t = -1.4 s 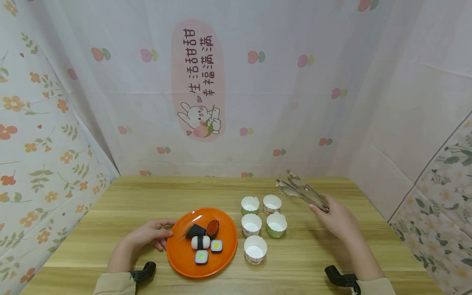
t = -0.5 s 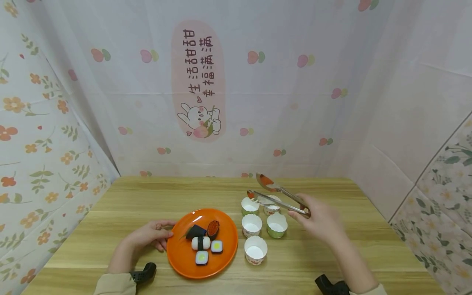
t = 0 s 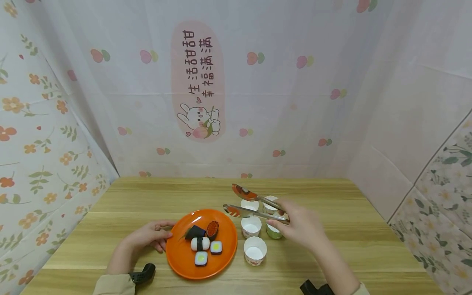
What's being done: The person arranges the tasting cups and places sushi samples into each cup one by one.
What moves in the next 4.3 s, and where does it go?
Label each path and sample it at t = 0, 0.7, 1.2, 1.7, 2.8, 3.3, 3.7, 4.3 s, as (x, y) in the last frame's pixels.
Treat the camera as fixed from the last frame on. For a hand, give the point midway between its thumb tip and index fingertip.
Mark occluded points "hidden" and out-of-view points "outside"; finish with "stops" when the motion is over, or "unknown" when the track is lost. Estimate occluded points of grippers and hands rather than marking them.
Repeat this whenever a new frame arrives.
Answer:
metal tongs: (257, 206) (236, 214) (234, 222) (231, 224) (231, 228) (232, 225) (234, 221) (243, 213)
red roe sushi: (212, 229) (212, 229) (212, 229) (212, 229) (212, 228) (212, 225) (215, 220) (224, 212)
right hand: (273, 216) (253, 223) (249, 230) (246, 232) (245, 235) (245, 232) (248, 228) (256, 222)

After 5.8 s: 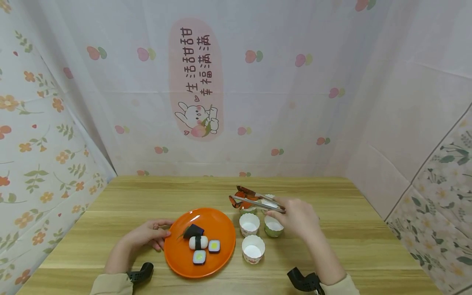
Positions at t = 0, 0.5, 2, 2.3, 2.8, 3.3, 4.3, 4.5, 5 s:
red roe sushi: (240, 196) (246, 195) (249, 198) (249, 199) (248, 206) stops

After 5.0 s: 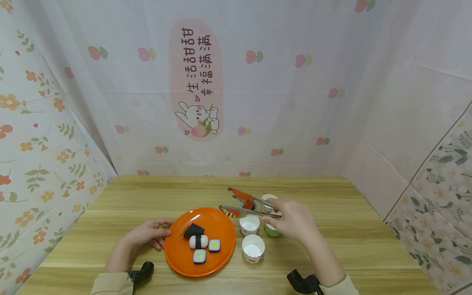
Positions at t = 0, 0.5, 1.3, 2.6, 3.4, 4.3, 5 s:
metal tongs: (251, 204) (246, 212) (239, 223) (235, 235) stops
right hand: (266, 213) (261, 218) (255, 227) (249, 238) stops

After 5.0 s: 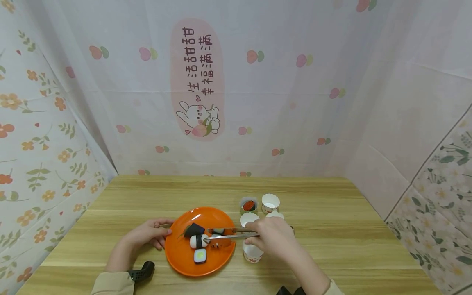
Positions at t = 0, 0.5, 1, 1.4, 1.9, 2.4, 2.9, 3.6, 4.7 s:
metal tongs: (234, 234) (238, 229) (240, 225) (245, 219) (256, 209) (263, 206) (273, 200) (282, 198) (287, 199)
square maki roll with yellow center: (216, 238) (218, 232) (221, 227) (225, 220) (235, 209) (242, 203) (251, 197) (262, 195) (269, 196)
right hand: (248, 239) (252, 235) (254, 230) (260, 226) (271, 216) (277, 214) (285, 209) (295, 206) (299, 206)

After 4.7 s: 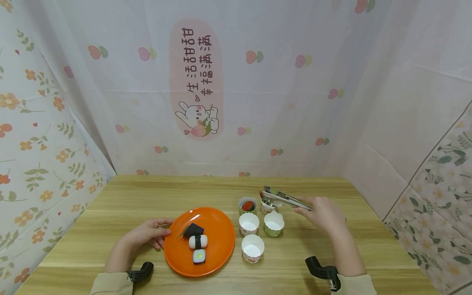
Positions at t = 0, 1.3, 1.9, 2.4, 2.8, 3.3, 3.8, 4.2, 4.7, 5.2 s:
metal tongs: (286, 199) (285, 199) (280, 199) (275, 200) (271, 201) (264, 205) (256, 208) (248, 210) (241, 217) (234, 224)
right hand: (298, 206) (296, 207) (293, 207) (290, 208) (286, 208) (278, 210) (272, 214) (263, 217) (257, 221) (250, 227)

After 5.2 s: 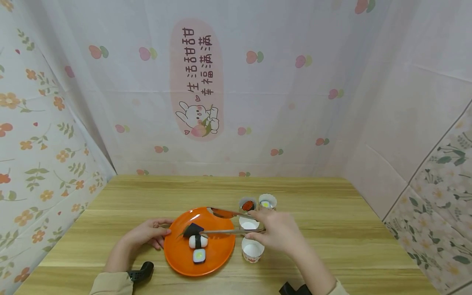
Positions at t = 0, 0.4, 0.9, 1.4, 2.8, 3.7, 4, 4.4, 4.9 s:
metal tongs: (235, 224) (230, 228) (227, 231) (223, 234) stops
right hand: (250, 227) (246, 231) (244, 236) (238, 238) stops

